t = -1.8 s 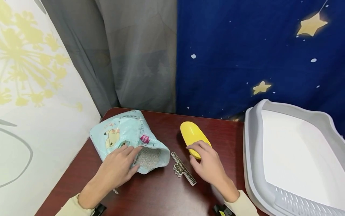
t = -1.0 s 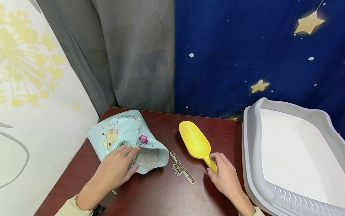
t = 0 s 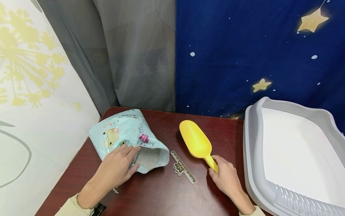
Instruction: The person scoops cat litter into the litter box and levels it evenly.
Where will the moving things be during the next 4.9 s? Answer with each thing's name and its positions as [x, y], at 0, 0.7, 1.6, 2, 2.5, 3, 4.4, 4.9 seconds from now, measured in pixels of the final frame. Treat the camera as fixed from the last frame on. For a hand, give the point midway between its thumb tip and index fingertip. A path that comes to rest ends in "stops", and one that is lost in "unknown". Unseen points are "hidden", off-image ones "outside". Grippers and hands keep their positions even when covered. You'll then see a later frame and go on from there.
yellow plastic scoop: [200, 146] [198, 146] [196, 147] [196, 148] [195, 153] [185, 167] [177, 177] [172, 175]
right hand: [208, 164] [207, 162] [205, 164] [207, 166] [207, 171] [202, 184] [190, 188] [189, 187]

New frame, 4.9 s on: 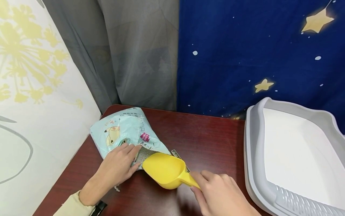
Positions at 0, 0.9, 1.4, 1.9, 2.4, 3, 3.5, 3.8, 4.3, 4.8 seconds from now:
yellow plastic scoop: [174, 175] [168, 172] [165, 170] [163, 168] [162, 170] [162, 171] [161, 168] stops
right hand: [190, 187] [182, 182] [177, 179] [175, 180] [167, 185] [166, 184] [165, 182] [166, 182] [166, 179] [165, 179]

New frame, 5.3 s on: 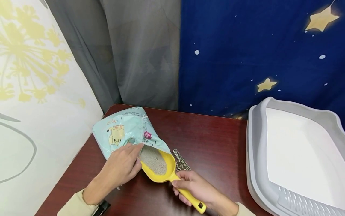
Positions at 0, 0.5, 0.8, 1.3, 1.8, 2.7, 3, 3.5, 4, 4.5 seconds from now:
yellow plastic scoop: [164, 172] [170, 180] [172, 183] [178, 193] [200, 184] [267, 155] [284, 152] [308, 150] [311, 154] [311, 158]
right hand: [170, 188] [179, 198] [181, 201] [191, 212] [214, 211] [275, 180] [291, 174] [315, 169] [317, 169] [318, 172]

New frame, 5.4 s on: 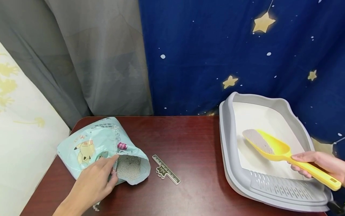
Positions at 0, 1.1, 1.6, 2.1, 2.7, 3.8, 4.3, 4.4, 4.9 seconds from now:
yellow plastic scoop: [277, 151] [281, 158] [276, 154] [271, 150] [271, 156] hidden hidden hidden [280, 149]
right hand: [288, 162] [294, 170] unknown

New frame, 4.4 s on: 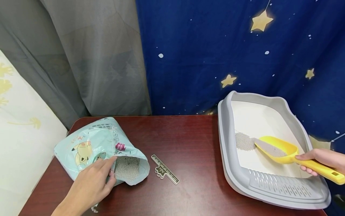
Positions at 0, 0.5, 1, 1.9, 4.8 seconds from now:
yellow plastic scoop: hidden [278, 148] [271, 143] [263, 145] [279, 141]

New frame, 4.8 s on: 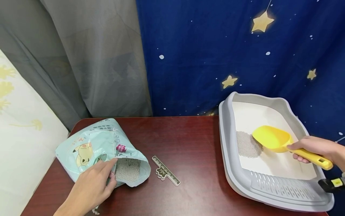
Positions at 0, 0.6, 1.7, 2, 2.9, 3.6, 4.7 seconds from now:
yellow plastic scoop: [280, 142] [275, 139] [254, 131] [238, 135] [202, 157] [173, 180] [165, 176]
right hand: [288, 152] [285, 152] [271, 150] [256, 152] [220, 172] [195, 193] [179, 187]

